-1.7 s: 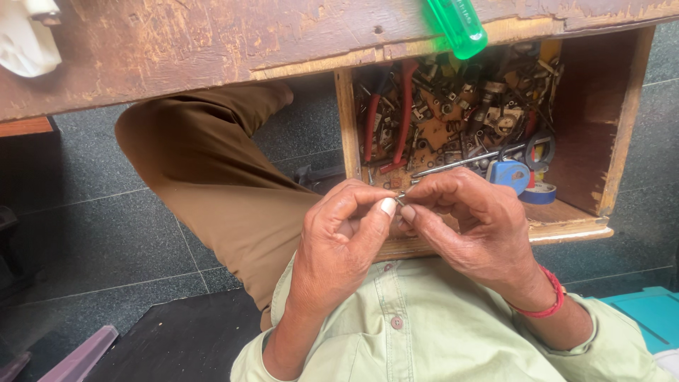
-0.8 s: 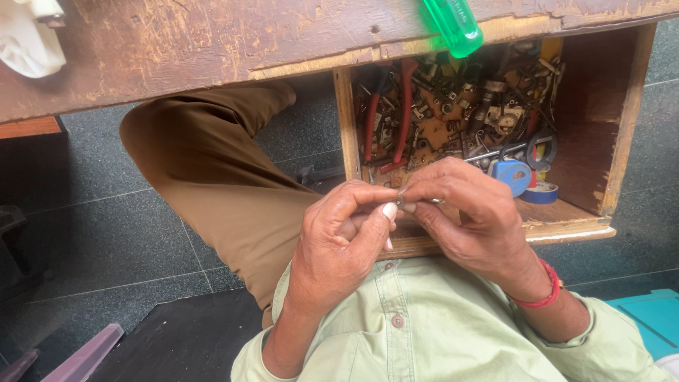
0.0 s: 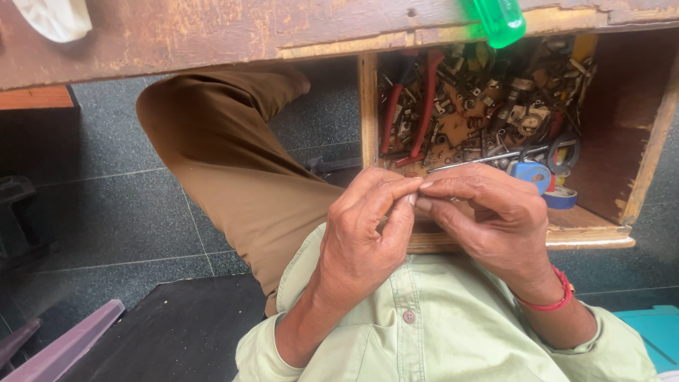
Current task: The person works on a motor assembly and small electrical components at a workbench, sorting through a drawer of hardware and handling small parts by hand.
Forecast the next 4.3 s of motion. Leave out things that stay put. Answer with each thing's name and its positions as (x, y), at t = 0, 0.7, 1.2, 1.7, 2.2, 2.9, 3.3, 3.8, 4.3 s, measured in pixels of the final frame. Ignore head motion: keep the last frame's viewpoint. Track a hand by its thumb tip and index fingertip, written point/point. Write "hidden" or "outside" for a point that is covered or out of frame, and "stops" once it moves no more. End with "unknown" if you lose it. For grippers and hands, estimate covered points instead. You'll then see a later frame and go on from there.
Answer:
small metal screw: (415, 195) (406, 193) (388, 198) (372, 203) (376, 213) (371, 212) stops
small metal clip: (445, 189) (474, 179) hidden hidden hidden hidden hidden hidden hidden
left hand: (409, 195)/(417, 179) (396, 196)/(402, 184) (362, 217)/(364, 211) (361, 212)/(366, 203) (368, 219)/(374, 210) (362, 219)/(368, 212) (365, 220)/(369, 206) stops
right hand: (427, 205)/(429, 189) (482, 185)/(486, 181) (519, 174)/(514, 164) (554, 157)/(552, 151) (493, 208)/(502, 201) (536, 190)/(531, 177) (493, 208)/(463, 202) (470, 195)/(464, 178) (507, 179)/(506, 175)

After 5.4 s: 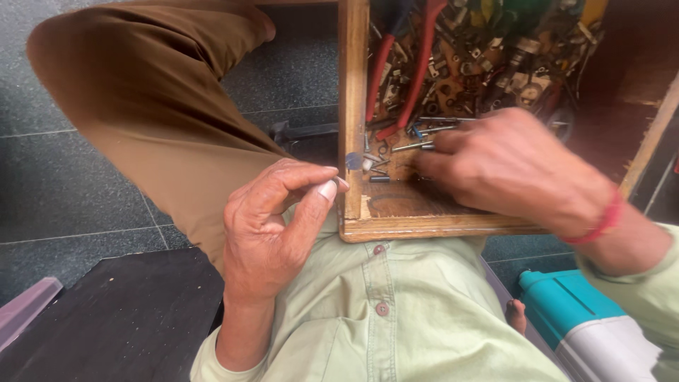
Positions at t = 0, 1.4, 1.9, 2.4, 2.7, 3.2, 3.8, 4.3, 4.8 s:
small metal screw: (334, 178) (353, 168) (365, 169) (366, 172) (367, 179) (373, 189) (374, 196) (372, 193) (378, 194)
small round metal nut: hidden (411, 179) (370, 168) (373, 171) (375, 177) (382, 186) (388, 191) (400, 179) (388, 186)
left hand: (326, 186)/(331, 173) (343, 184)/(351, 161) (359, 183)/(365, 163) (356, 178)/(365, 164) (355, 183)/(365, 169) (360, 198)/(374, 180) (362, 201)/(376, 187) (366, 208)/(364, 190) (365, 208)/(367, 200)
right hand: (447, 170)/(425, 155) (419, 189)/(421, 172) (384, 182)/(381, 173) (380, 180)/(382, 168) (380, 183)/(380, 176) (388, 190)/(391, 183) (391, 196)/(396, 190) (410, 171)/(411, 166) (404, 198)/(403, 176)

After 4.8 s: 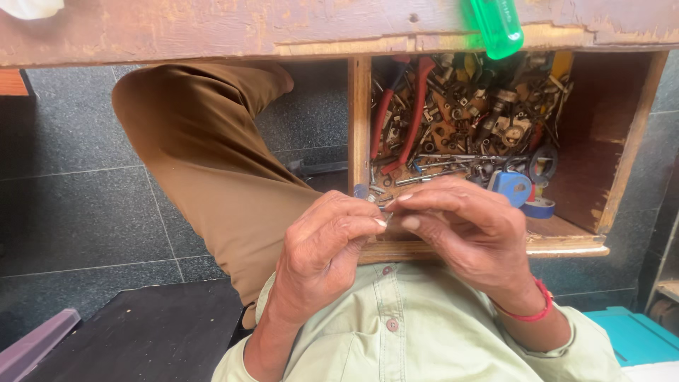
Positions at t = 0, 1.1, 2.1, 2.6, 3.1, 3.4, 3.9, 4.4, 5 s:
small metal screw: (386, 220) (384, 210) (341, 223) (353, 234) (353, 223) (360, 232) (363, 221) hidden hidden
small round metal nut: (395, 213) (440, 193) hidden hidden hidden hidden hidden hidden hidden
long steel rod: (456, 156) (456, 156) (456, 156) (456, 156) (462, 193) (460, 184) stops
left hand: (375, 232)/(377, 224) (377, 222)/(380, 207) (349, 235)/(336, 218) (356, 237)/(352, 220) (350, 228)/(349, 215) (359, 238)/(351, 226) (361, 234)/(354, 222) (362, 217)/(367, 201) (381, 222)/(378, 211)
right hand: (409, 225)/(407, 205) (445, 185)/(450, 184) (486, 193)/(495, 183) (471, 213)/(471, 207) (477, 218)/(455, 200) (508, 141)/(512, 129) (533, 147)/(534, 113) (522, 152)/(524, 110) (536, 145)/(522, 116)

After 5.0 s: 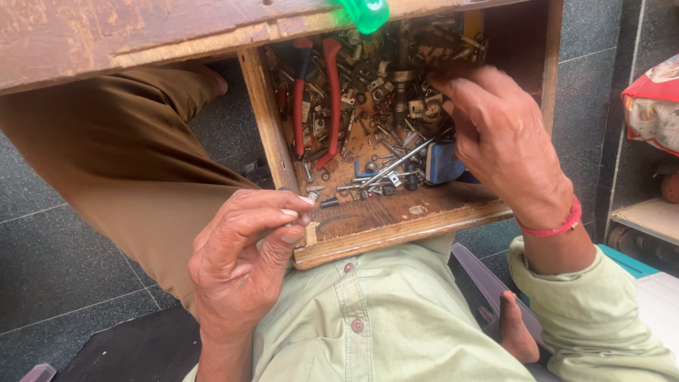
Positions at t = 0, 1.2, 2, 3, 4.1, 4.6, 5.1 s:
left hand: (305, 223)/(296, 214) (356, 138)/(356, 129) (350, 174)/(350, 160) (371, 214)/(372, 198) (254, 209)/(238, 200) (270, 209)/(255, 198) (259, 207)/(245, 194)
right hand: (461, 109)/(438, 82) (429, 108)/(398, 83) (405, 121)/(369, 93) (362, 80)/(316, 52) (392, 60)/(338, 45) (350, 69)/(325, 52) (332, 84)/(291, 64)

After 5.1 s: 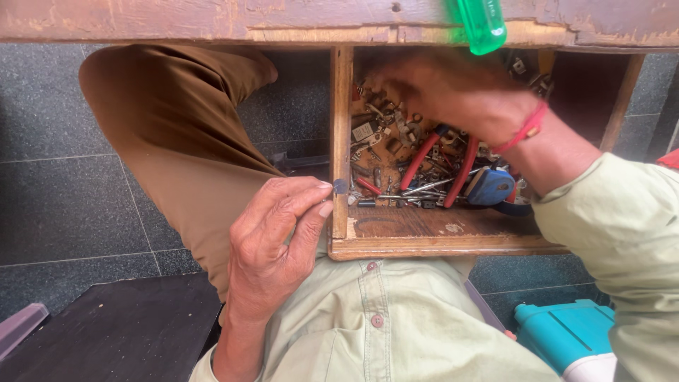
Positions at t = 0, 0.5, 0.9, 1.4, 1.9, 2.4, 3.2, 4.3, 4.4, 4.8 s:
small metal screw: hidden hidden hidden (388, 199) (376, 189) hidden hidden hidden hidden hidden
wooden drawer: (472, 151) (472, 151) (472, 151) (472, 151) (472, 151) (472, 151) (472, 141) (465, 151) (460, 155) (463, 162)
left hand: (329, 201)/(323, 186) (339, 206)/(331, 193) (337, 205)/(329, 193) (376, 201)/(378, 189) (365, 190)/(369, 180) (303, 116)/(297, 107) (323, 117)/(321, 111) (324, 100)/(322, 97) (323, 100)/(320, 98) (326, 136)/(322, 136)
right hand: (403, 99)/(369, 74) (427, 126)/(416, 115) (438, 117)/(432, 104) (414, 194)/(409, 175) (421, 192)/(409, 176) (507, 86)/(510, 66) (461, 28)/(464, 17) (557, 129)/(584, 105) (554, 137)/(580, 121) (541, 166)/(551, 146)

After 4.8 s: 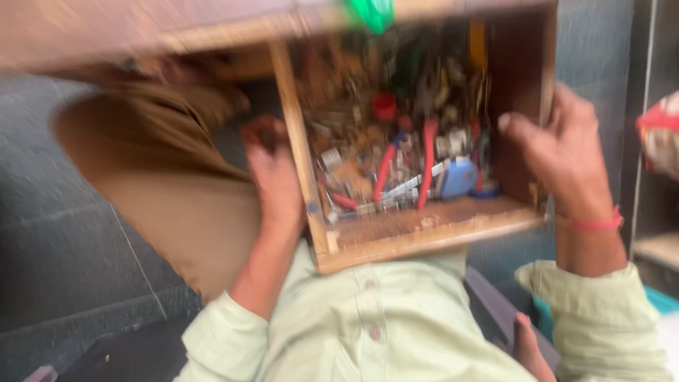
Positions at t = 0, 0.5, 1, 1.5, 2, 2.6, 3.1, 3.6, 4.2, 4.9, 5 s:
small metal screw: hidden hidden hidden hidden hidden (239, 130) (232, 131) (232, 166) hidden hidden hidden
wooden drawer: (424, 143) (418, 149) (417, 127) stops
red bottle cap: (384, 105) (384, 105) (384, 105) (384, 105) (367, 119) (363, 124) stops
flat metal plate with holes: hidden hidden (345, 91) (345, 91) (338, 114) (312, 114) stops
left hand: (285, 140)/(283, 141) (275, 127)/(271, 123) (273, 118)/(270, 114) (271, 117)/(273, 114) (271, 120)/(273, 118) (243, 134)/(242, 129) (238, 136)/(237, 133) (240, 165)/(224, 162) (347, 208)/(342, 200) (338, 213)/(349, 198) (338, 213)/(351, 196)
right hand: (502, 134)/(511, 113) (508, 113)/(524, 100) (374, 47)/(375, 13) (356, 31)/(362, 13) (357, 62)/(356, 42) (419, 71)/(394, 55) (405, 17)/(410, 2) (407, 130)/(367, 109) (372, 58)/(358, 46) (372, 54)/(373, 45) (374, 34)/(378, 20)

